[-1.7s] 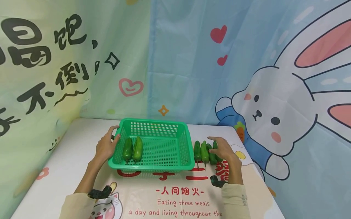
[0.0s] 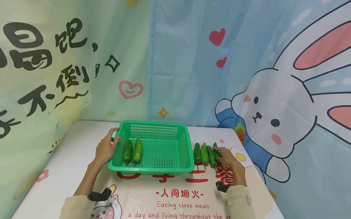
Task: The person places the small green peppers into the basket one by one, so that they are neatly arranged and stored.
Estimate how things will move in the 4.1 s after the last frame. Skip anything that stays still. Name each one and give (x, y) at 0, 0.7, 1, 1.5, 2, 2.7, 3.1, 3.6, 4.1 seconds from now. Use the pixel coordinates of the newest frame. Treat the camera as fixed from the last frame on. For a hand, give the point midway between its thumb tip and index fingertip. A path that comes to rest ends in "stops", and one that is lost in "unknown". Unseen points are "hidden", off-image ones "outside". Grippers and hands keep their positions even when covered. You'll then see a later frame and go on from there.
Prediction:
small dark green pepper: (218, 154) (217, 153) (217, 153) (218, 153) (219, 152) (219, 148) (218, 145) (212, 141) (207, 138)
right hand: (218, 151) (218, 151) (218, 151) (217, 152) (219, 151) (218, 148) (216, 145) (211, 141) (206, 139)

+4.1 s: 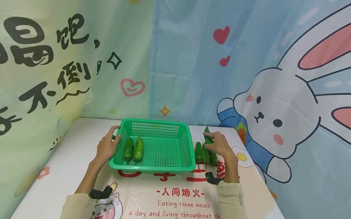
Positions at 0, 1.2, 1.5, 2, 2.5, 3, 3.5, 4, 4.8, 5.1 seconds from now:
small dark green pepper: (208, 137) (198, 136) (194, 136) (186, 137) (178, 137) (172, 139) (166, 142) (160, 144) (151, 146) (150, 148)
right hand: (208, 138) (197, 137) (194, 137) (186, 138) (179, 139) (173, 141) (167, 143) (161, 145) (153, 147) (152, 148)

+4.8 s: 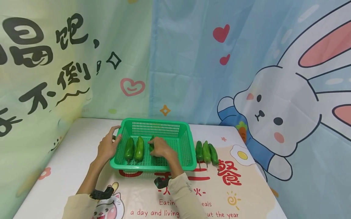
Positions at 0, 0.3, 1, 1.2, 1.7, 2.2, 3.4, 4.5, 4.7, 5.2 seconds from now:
right hand: (154, 147) (153, 148) (150, 147) (149, 147) (150, 146) (154, 143) (178, 133) (197, 135) (200, 137) (207, 142)

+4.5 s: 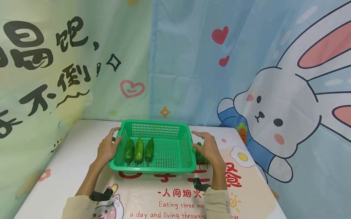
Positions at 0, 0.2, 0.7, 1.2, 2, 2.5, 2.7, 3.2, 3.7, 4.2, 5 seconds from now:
right hand: (197, 137) (200, 138) (207, 143) (214, 149) stops

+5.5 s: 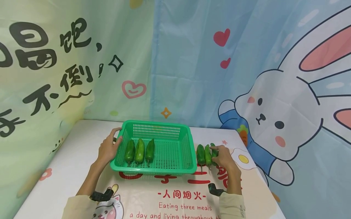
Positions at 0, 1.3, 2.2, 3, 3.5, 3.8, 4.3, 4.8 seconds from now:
small green pepper: (214, 153) (213, 152) (212, 150) (204, 145) (198, 145) (195, 144) (190, 144) (185, 143)
right hand: (215, 152) (213, 151) (211, 149) (203, 145) (198, 144) (195, 144) (191, 142) (185, 141)

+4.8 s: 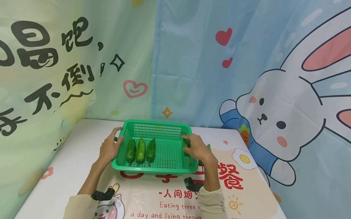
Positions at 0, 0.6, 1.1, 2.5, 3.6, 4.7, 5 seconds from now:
small green pepper: (186, 143) (179, 143) (173, 145) (161, 150) stops
right hand: (186, 141) (179, 142) (173, 143) (162, 147) (160, 148) (167, 144) (171, 142)

